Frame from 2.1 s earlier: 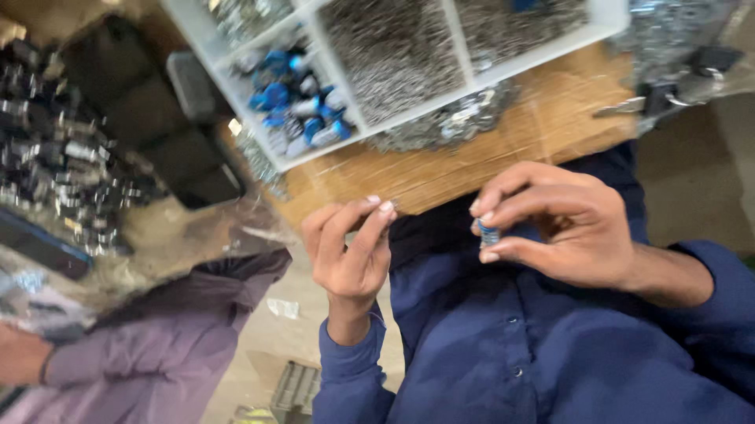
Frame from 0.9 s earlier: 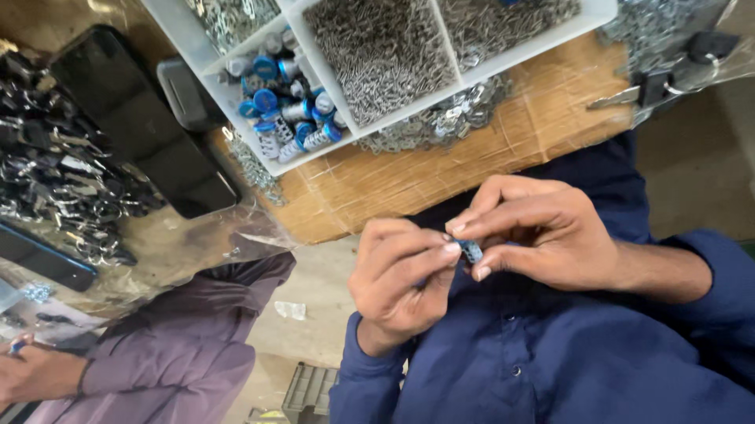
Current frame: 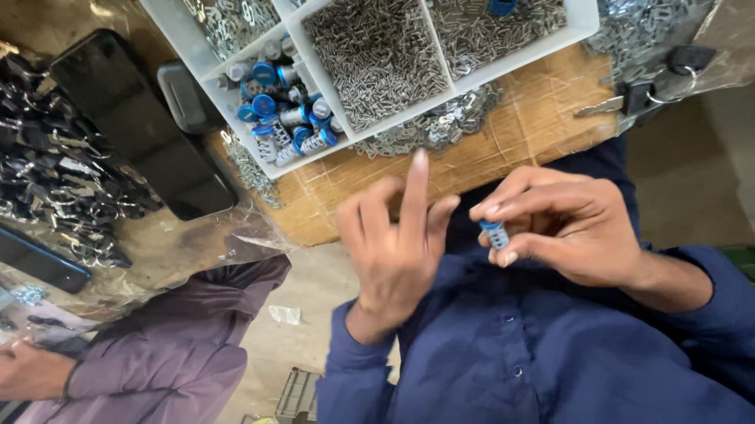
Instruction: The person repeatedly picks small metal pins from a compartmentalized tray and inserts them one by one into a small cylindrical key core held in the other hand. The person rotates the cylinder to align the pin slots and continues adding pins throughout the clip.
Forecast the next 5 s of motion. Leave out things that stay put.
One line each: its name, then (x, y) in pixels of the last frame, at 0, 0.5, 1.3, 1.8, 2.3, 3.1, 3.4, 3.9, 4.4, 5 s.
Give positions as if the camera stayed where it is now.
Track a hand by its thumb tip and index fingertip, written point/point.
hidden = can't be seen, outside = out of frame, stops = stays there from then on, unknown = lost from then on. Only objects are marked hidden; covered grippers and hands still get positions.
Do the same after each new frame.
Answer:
blue-capped cylindrical key core: (495, 233) (490, 216) (505, 242) (584, 221) (586, 225) (482, 261) (452, 260) (453, 236) (457, 230) (439, 275)
left hand: (439, 205)/(415, 174) (439, 236)/(446, 231) (504, 245)/(487, 219) (550, 124)/(555, 61) (504, 168)/(516, 137) (467, 273)/(473, 263) (444, 268)/(435, 265) (401, 222)/(369, 196) (438, 255)/(428, 253) (432, 284)/(409, 265)
right hand: (502, 247)/(490, 217) (498, 230)/(490, 198) (519, 258)/(508, 227) (581, 237)/(593, 197) (583, 241)/(591, 206) (493, 271)/(477, 245) (463, 271)/(447, 244) (464, 252)/(446, 220) (467, 246)/(455, 218) (456, 281)/(431, 268)

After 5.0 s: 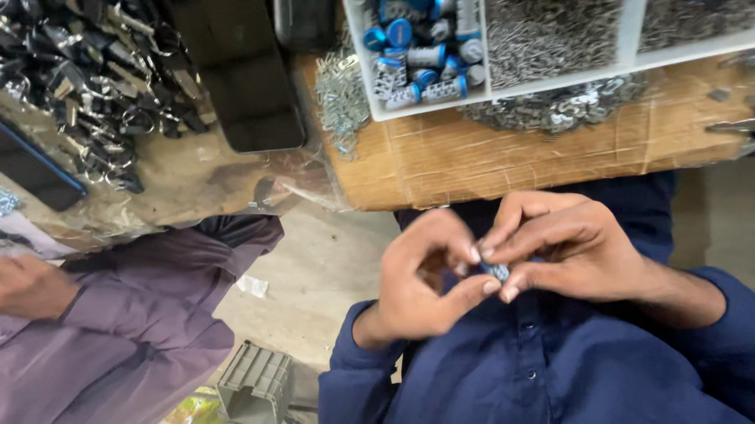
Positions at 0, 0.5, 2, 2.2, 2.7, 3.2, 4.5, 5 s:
blue-capped cylindrical key core: (495, 271) (507, 240) (541, 236) (554, 227) (541, 263) (554, 243) hidden hidden
black-headed keys on a ring: (736, 127) (736, 127) (736, 127) (736, 127) (736, 127) (736, 127) (656, 244) (386, 232)
left hand: (496, 277)/(481, 251) (504, 246)/(500, 244) (376, 217)/(366, 213) (497, 246)/(518, 242) (521, 246)/(523, 243) (502, 216)/(498, 181) (629, 231)/(642, 206) (385, 230)/(372, 222)
right hand: (509, 281)/(492, 260) (513, 258)/(509, 221) (542, 257)/(545, 218) (553, 252)/(558, 212) (552, 274)/(546, 248) (556, 261)/(559, 226) unknown

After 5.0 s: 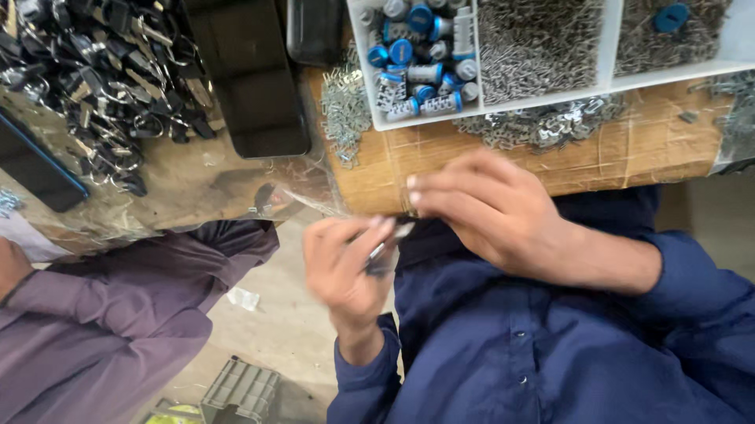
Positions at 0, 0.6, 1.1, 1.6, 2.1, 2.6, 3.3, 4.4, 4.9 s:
blue-capped cylindrical key core: hidden (417, 196) (443, 206) (460, 216) (514, 258) (572, 282) hidden hidden hidden
black-headed keys on a ring: (387, 245) (412, 236) (406, 223) (453, 231) (481, 259) (585, 306) hidden hidden hidden
left hand: (387, 243)/(375, 234) (418, 217)/(409, 218) (396, 240)/(395, 234) (446, 232)/(449, 226) (496, 261)/(489, 228) (636, 314)/(634, 260) (460, 99)/(459, 61) (565, 3)/outside (566, 1)/outside
right hand: (440, 208)/(427, 195) (445, 204)/(422, 195) (435, 210)/(447, 190) (455, 220)/(470, 201) (522, 252)/(531, 236) (576, 283)/(595, 262) outside outside outside

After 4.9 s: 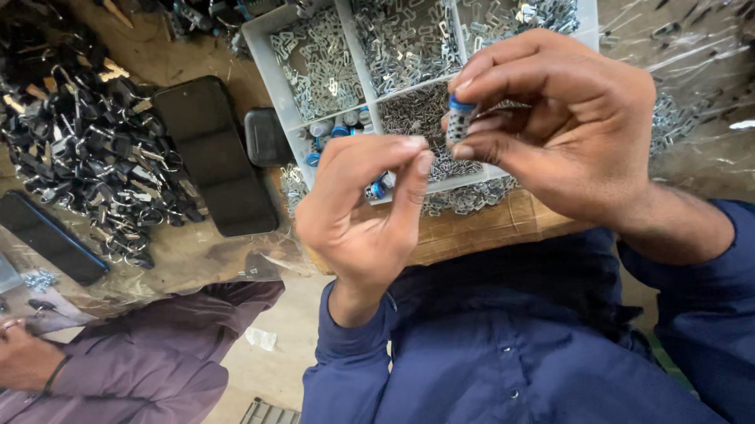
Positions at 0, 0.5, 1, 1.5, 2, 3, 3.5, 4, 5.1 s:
blue-capped cylindrical key core: (458, 120) (450, 143) (449, 133) (457, 115) (459, 119) (463, 104) (462, 116) (458, 130) (460, 124)
left hand: (428, 148)/(413, 142) (431, 149)/(410, 148) (430, 151)/(405, 151) (438, 140)/(433, 127) (437, 147)/(428, 138) (447, 129)/(434, 123) (443, 139)/(433, 132) (448, 144)/(435, 137) (437, 139)/(430, 141)
right hand: (459, 136)/(465, 93) (457, 154)/(460, 125) (458, 144)/(456, 119) (459, 135)/(465, 94) (458, 133)/(469, 91) (469, 119)/(479, 77) (468, 125)/(474, 90) (469, 137)/(465, 110) (466, 135)/(472, 98)

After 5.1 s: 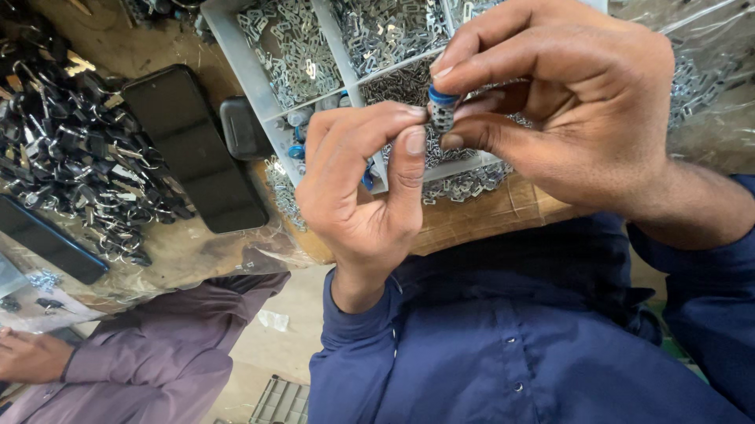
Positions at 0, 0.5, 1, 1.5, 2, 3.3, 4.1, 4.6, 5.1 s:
blue-capped cylindrical key core: (442, 110) (437, 130) (449, 94) (444, 112) (444, 117) (449, 116) (454, 107) (457, 115) (456, 107)
left hand: (418, 128)/(410, 131) (430, 135)/(408, 134) (436, 125)/(422, 109) (428, 129)/(419, 128) (427, 130)/(416, 129) (425, 132)/(397, 133) (434, 128)/(427, 126) (439, 150)/(423, 137) (424, 133)/(405, 127)
right hand: (451, 121)/(454, 79) (456, 129)/(448, 105) (461, 105)/(459, 66) (464, 118)/(462, 86) (456, 122)/(454, 89) (453, 124)/(462, 88) (465, 112)/(480, 80) (466, 130)/(471, 103) (469, 114)/(477, 72)

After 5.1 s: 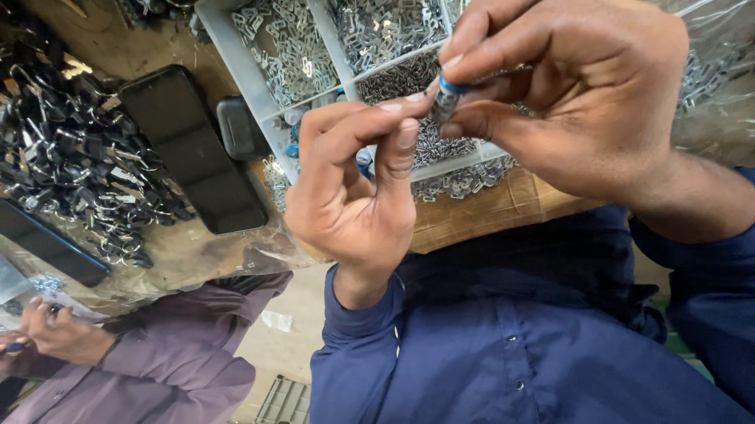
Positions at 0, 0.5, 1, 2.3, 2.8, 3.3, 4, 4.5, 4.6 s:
blue-capped cylindrical key core: (447, 99) (461, 75) (459, 79) (451, 118) (711, 275) (639, 273) outside (729, 269) (649, 296)
black-headed keys on a ring: hidden hidden hidden hidden hidden hidden (743, 220) (703, 190) (703, 190)
left hand: (415, 126)/(395, 120) (443, 115)/(431, 103) (430, 114)/(416, 109) (413, 131)/(385, 127) (737, 138)/outside unknown
right hand: (461, 107)/(467, 63) (469, 92)/(482, 53) (463, 100)/(476, 52) (461, 119)/(458, 82) (699, 289)/(736, 267) (645, 293)/(660, 268) outside (697, 290)/(752, 259) (636, 309)/(665, 275)

